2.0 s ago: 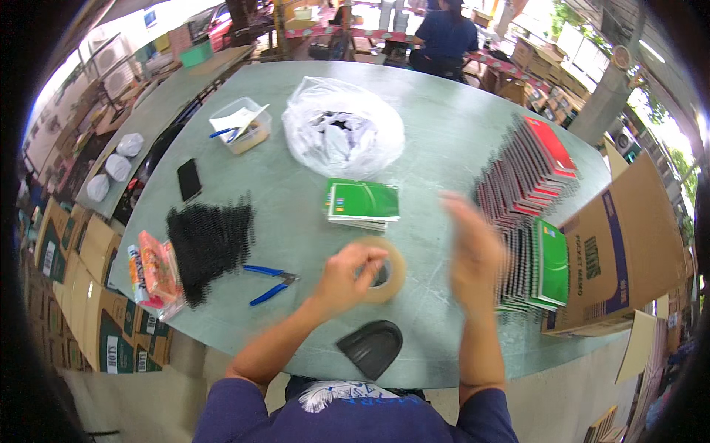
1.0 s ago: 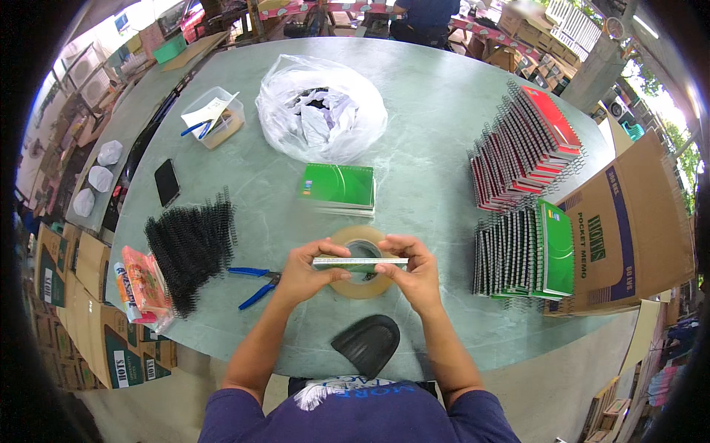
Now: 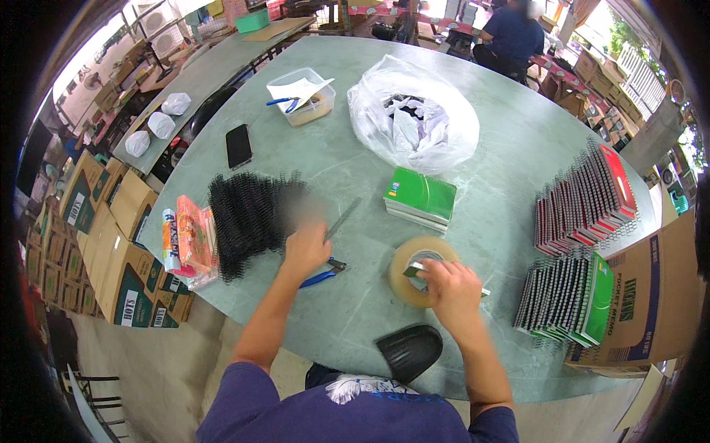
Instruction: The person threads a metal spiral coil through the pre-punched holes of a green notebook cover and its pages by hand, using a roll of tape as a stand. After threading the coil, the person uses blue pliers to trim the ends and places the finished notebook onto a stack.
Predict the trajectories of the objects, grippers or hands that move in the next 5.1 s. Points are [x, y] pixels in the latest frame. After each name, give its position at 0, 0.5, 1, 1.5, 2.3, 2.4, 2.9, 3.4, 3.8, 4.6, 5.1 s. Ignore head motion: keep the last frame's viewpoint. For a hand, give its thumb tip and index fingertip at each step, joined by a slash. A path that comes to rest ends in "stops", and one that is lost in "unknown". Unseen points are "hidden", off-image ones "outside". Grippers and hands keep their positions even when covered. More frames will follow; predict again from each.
green pocket notebook: [444, 281] [447, 273] [439, 271] [440, 270] [436, 267] [447, 269] [438, 273] [433, 273] [420, 269] [443, 279] [450, 284]
black spiral coil: [338, 224] [347, 243] [361, 273] [381, 261] [380, 252] [380, 250] [381, 255] [382, 261] [380, 253] [434, 271] [451, 280]
black rubber heel-shaped pad: [410, 352] [410, 352] [410, 352] [410, 352] [410, 352] [410, 352] [410, 352] [410, 352] [412, 350] [424, 281] [449, 291]
left hand: [326, 239]/[318, 227] [378, 216]/[372, 212] [369, 254]/[379, 262] [391, 265]/[390, 256] [370, 258]/[373, 243] [378, 255]/[375, 248] [379, 258]/[374, 247] [376, 265]/[369, 257] [413, 351]/[416, 329] [407, 277]/[422, 264] [429, 275]/[445, 260]
right hand: [426, 273]/[427, 263] [429, 270]/[428, 258] [410, 265]/[411, 258] [416, 265]/[412, 254] [397, 262]/[405, 256] [392, 256]/[402, 246] [398, 257]/[404, 246] [400, 270]/[410, 259] [426, 275]/[427, 261] [443, 282]/[442, 269] [441, 289]/[440, 273]

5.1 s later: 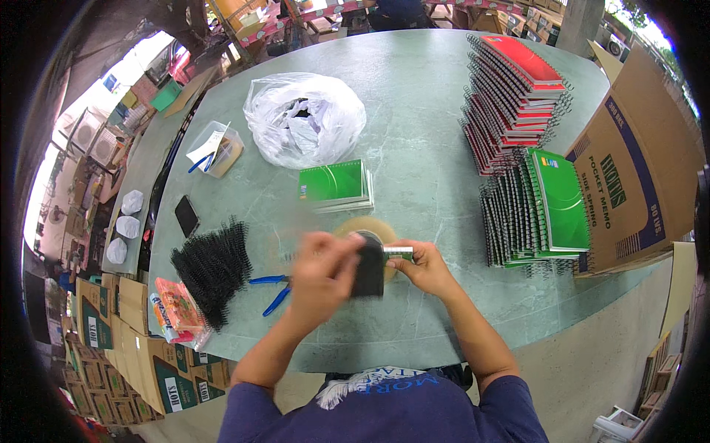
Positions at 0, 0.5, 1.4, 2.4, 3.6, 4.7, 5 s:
green pocket notebook: [388, 255] [365, 253] [353, 255] [565, 195] [559, 198] stops
green pocket notebook: [332, 182] [332, 182] [332, 182] [332, 182] [360, 234] [377, 240] [367, 242]
black spiral coil: [390, 250] [352, 247] [346, 247] [539, 197] stops
black spiral coil: hidden hidden hidden hidden hidden [235, 239] [295, 235]
black spiral coil: hidden hidden hidden hidden hidden [223, 225] [280, 242]
black rubber heel-shaped pad: [363, 267] [393, 300] [393, 335] stops
left hand: [347, 258]/[348, 240] [385, 294]/[391, 277] [401, 267]/[404, 252] [370, 250]/[357, 208] [332, 254]/[332, 236] [246, 234]/[236, 237] [289, 248]/[290, 238]
right hand: [387, 263]/[379, 248] [388, 263]/[376, 247] [397, 265]/[394, 252] [536, 240]/[551, 202] [367, 240]/[365, 222] [353, 253]/[349, 245] [350, 245]/[345, 236]

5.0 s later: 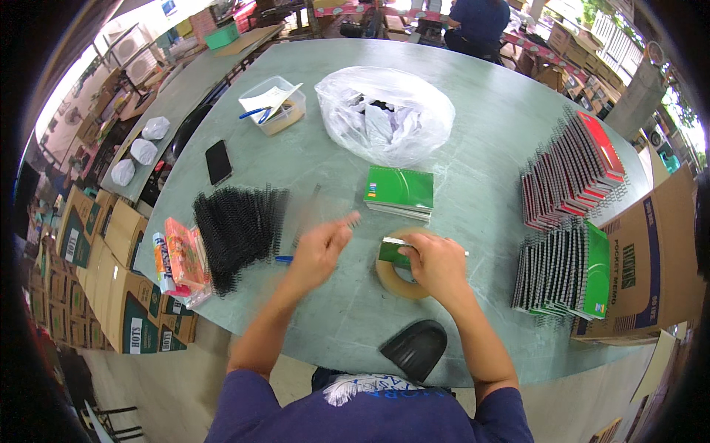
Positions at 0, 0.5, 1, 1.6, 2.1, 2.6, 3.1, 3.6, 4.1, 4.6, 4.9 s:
black spiral coil: [351, 225] [366, 251] [370, 242] [364, 242] [400, 253] [369, 254] [390, 240] [374, 248] [364, 245] [353, 245] [349, 251]
black rubber heel-shaped pad: [416, 349] [416, 349] [416, 349] [412, 350] [381, 275] [404, 336] [396, 331] stops
left hand: [340, 236]/[343, 226] [371, 254]/[368, 251] [364, 253]/[360, 240] [410, 334]/[418, 312] [370, 265]/[383, 249] [409, 316]/[414, 299] [377, 245]/[378, 232] [395, 262]/[394, 246] [403, 258]/[400, 249] stops
right hand: [406, 252]/[403, 243] [410, 256]/[394, 240] [389, 254]/[392, 243] [410, 259]/[415, 248] [427, 271]/[424, 255] [430, 268]/[426, 257] [429, 246]/[430, 235] [425, 266]/[428, 241] [424, 270]/[421, 254] stops

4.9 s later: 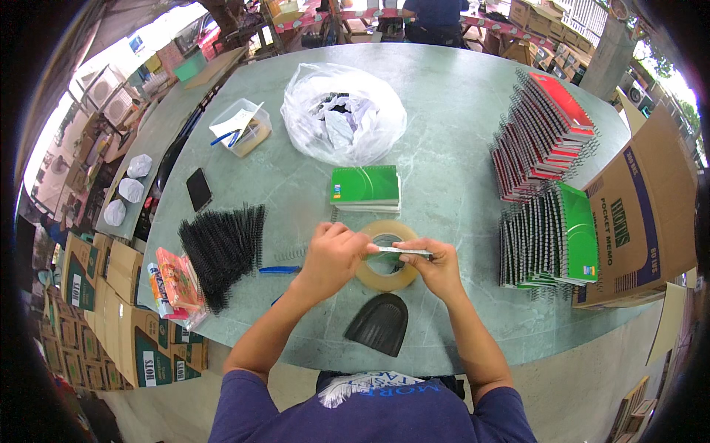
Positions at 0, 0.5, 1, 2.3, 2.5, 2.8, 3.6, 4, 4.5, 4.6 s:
green pocket notebook: [389, 251] [395, 246] [392, 250] [392, 256] [396, 256] [399, 260] [396, 258] [394, 260] [398, 256] [426, 265]
black spiral coil: [322, 253] [376, 243] [340, 245] [347, 245] [354, 243] [383, 259] [386, 253] [360, 249] [385, 243] [386, 244]
black rubber heel-shaped pad: [378, 324] [357, 268] [387, 312] [399, 331] [392, 320] [379, 324] [352, 258] [389, 298] [404, 292] [400, 259]
left hand: [372, 254]/[365, 242] [373, 294]/[372, 277] [386, 300]/[387, 284] [401, 333]/[399, 311] [393, 315]/[391, 293] [384, 278]/[382, 263] [361, 272]/[364, 256] [378, 279]/[385, 264] [394, 270]/[405, 254] [394, 262]/[397, 241]
right hand: [401, 258]/[397, 244] [405, 251]/[400, 242] [407, 254]/[404, 246] [409, 255]/[407, 248] [411, 256]/[408, 247] [408, 261]/[406, 251] [406, 259]/[403, 250] [415, 259]/[411, 246] [437, 263]/[422, 240] [437, 263]/[421, 238]

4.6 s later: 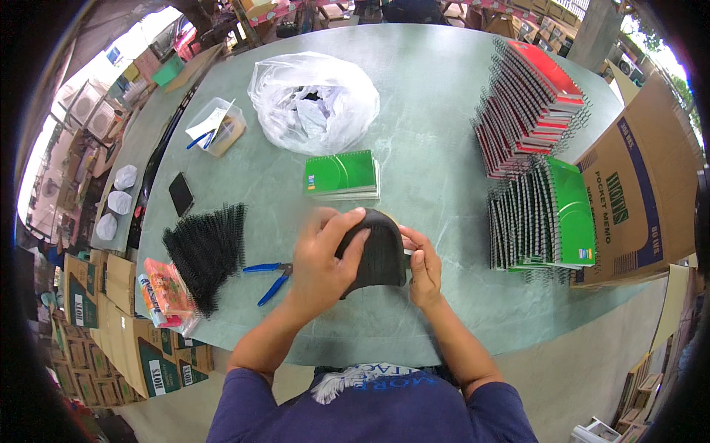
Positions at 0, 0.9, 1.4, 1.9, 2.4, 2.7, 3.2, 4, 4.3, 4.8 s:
green pocket notebook: [406, 255] [384, 251] [364, 249] [361, 253] [359, 259] [388, 268] [621, 192] [580, 208] stops
green pocket notebook: [339, 172] [339, 172] [339, 172] [339, 172] [339, 172] [339, 172] [339, 172] [346, 169] [353, 172] [355, 171]
black spiral coil: [362, 235] [373, 241] [356, 238] [355, 243] [349, 247] [389, 260] [457, 243] [563, 209] stops
black spiral coil: [306, 235] [306, 235] [306, 235] [306, 235] [306, 235] [306, 235] [306, 235] [310, 215] [289, 238] [291, 232]
black rubber heel-shaped pad: [374, 253] [386, 338] stops
left hand: [370, 254]/[370, 233] [397, 259]/[398, 236] [407, 263]/[408, 250] [400, 262]/[408, 249] [395, 277]/[400, 263] [385, 270]/[387, 248] [586, 242]/[617, 210] [311, 226]/[304, 223] [296, 222]/[294, 220] [301, 204]/[301, 213]
right hand: [417, 252]/[399, 225] [406, 255]/[405, 245] [407, 257]/[409, 254] [403, 263]/[408, 256] [401, 270]/[405, 262] [412, 268]/[414, 259] [630, 244]/[634, 218] [317, 192]/[308, 175] [340, 204]/[327, 191] [339, 195]/[338, 183]

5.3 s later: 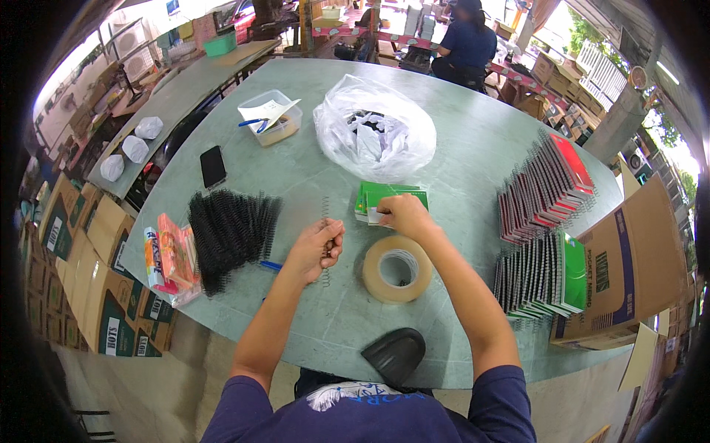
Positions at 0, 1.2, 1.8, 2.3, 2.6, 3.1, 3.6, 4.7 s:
green pocket notebook: [395, 204] [406, 262] [399, 261] [405, 263] [403, 264] [409, 269] [409, 268] [399, 266]
black spiral coil: [326, 241] [342, 262] [338, 288] [341, 258] [348, 257] [361, 255] [342, 285] [353, 253]
left hand: [337, 222]/[336, 232] [361, 262]/[359, 253] [354, 270]/[360, 248] [348, 262]/[350, 252] [358, 257]/[361, 245] [365, 259]/[367, 250] [361, 264]/[365, 245] [353, 269]/[349, 256]
right hand: [381, 224]/[380, 214] [392, 265]/[398, 252] [384, 266]/[386, 255] [367, 261]/[384, 255] [374, 262]/[380, 251] [381, 266]/[380, 258] [372, 268]/[389, 259] [379, 258]/[383, 252]

